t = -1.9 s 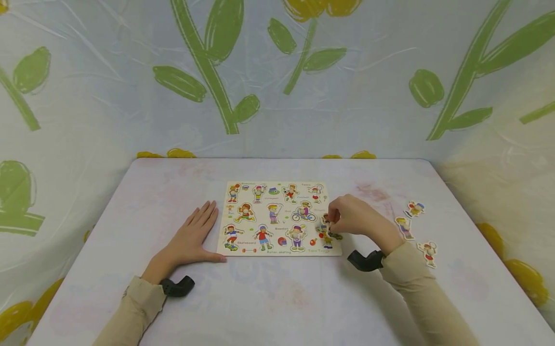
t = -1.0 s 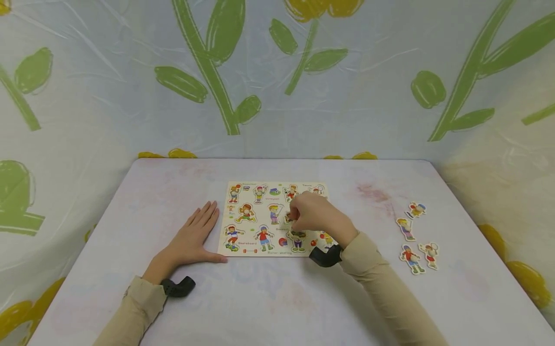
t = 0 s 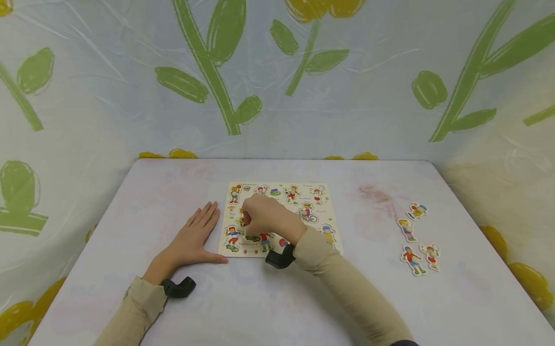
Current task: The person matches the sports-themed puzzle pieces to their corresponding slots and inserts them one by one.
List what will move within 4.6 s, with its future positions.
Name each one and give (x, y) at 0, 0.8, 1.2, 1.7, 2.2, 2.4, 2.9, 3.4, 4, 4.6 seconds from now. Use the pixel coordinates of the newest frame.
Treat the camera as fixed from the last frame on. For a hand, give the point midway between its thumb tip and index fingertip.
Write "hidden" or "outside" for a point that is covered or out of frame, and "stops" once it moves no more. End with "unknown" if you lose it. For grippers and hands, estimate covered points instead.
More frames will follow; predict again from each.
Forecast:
skateboarding child puzzle piece: (249, 228) (231, 237) stops
right hand: (260, 229) (240, 236) (239, 235) (242, 237) (242, 236) (241, 236) (244, 229) (264, 223) (314, 221) (358, 220)

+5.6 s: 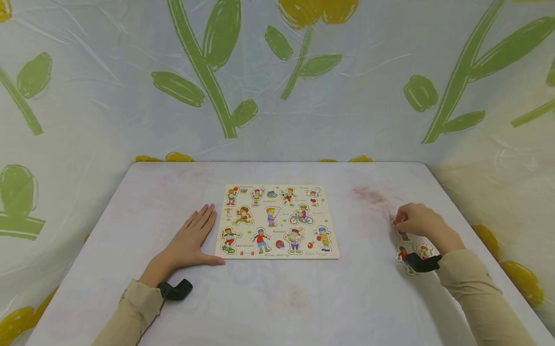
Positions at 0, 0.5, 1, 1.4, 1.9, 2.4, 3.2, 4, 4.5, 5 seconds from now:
purple-shirted child puzzle piece: (402, 231) (402, 229) (401, 229) (397, 229) (388, 227) (374, 222) (349, 211) (321, 202) (295, 196) (279, 201)
right hand: (407, 227) (413, 232) (411, 231) (408, 231) (398, 230) (383, 224) (357, 212) (330, 204) (304, 199) (288, 203)

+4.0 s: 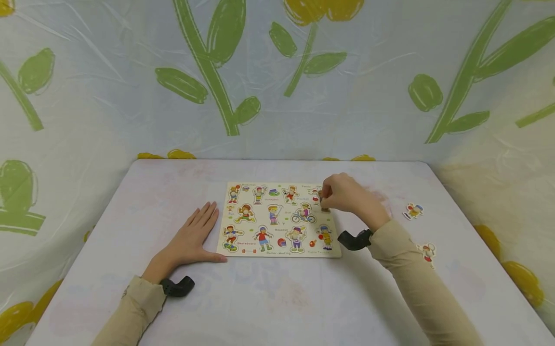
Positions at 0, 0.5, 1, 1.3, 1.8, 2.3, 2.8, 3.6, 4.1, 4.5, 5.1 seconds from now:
purple-shirted child puzzle piece: (323, 200) (298, 194) (281, 199) (277, 203) (275, 209) stops
right hand: (333, 202) (307, 197) (290, 201) (287, 205) (284, 209) (284, 214) (284, 215) (284, 215) (288, 216) (299, 215) (315, 212)

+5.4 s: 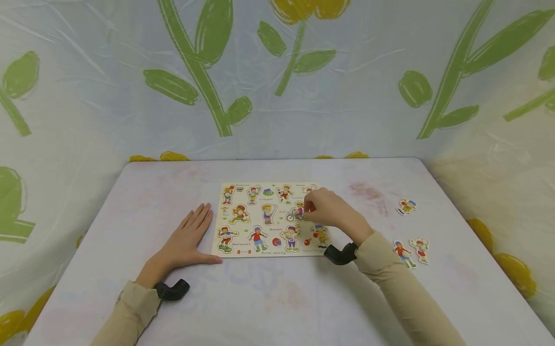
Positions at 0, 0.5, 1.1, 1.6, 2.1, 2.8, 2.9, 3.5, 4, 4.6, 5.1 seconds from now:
roller-skating child puzzle piece: (402, 254) (402, 254) (402, 254) (402, 254) (402, 254) (404, 255) (404, 255) (404, 253) (396, 249) (379, 240) (362, 232)
right hand: (315, 216) (331, 218) (352, 225) (377, 230) (401, 236) (414, 254) (414, 254) (411, 254) (403, 250) (387, 242) (371, 235)

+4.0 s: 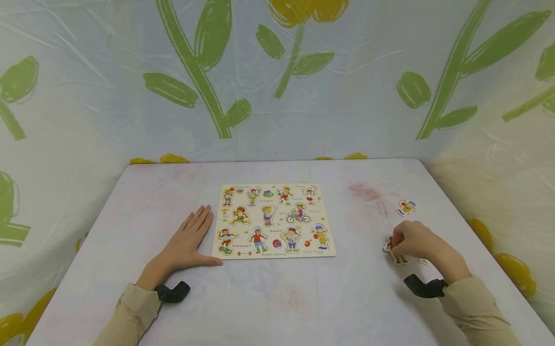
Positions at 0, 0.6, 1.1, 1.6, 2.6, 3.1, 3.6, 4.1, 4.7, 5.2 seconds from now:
roller-skating child puzzle piece: (395, 249) (379, 240) (362, 233) (344, 227) (298, 224) (275, 228) (258, 238) stops
right hand: (403, 250) (387, 242) (370, 236) (351, 229) (306, 228) (283, 230) (268, 240) (266, 242) (267, 237) (279, 233)

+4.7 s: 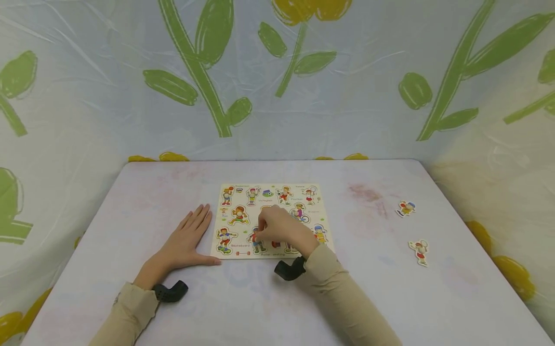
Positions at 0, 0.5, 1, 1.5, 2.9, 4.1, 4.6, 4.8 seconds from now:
right hand: (267, 237) (279, 233) (297, 229) (318, 228) (379, 232) (429, 250) stops

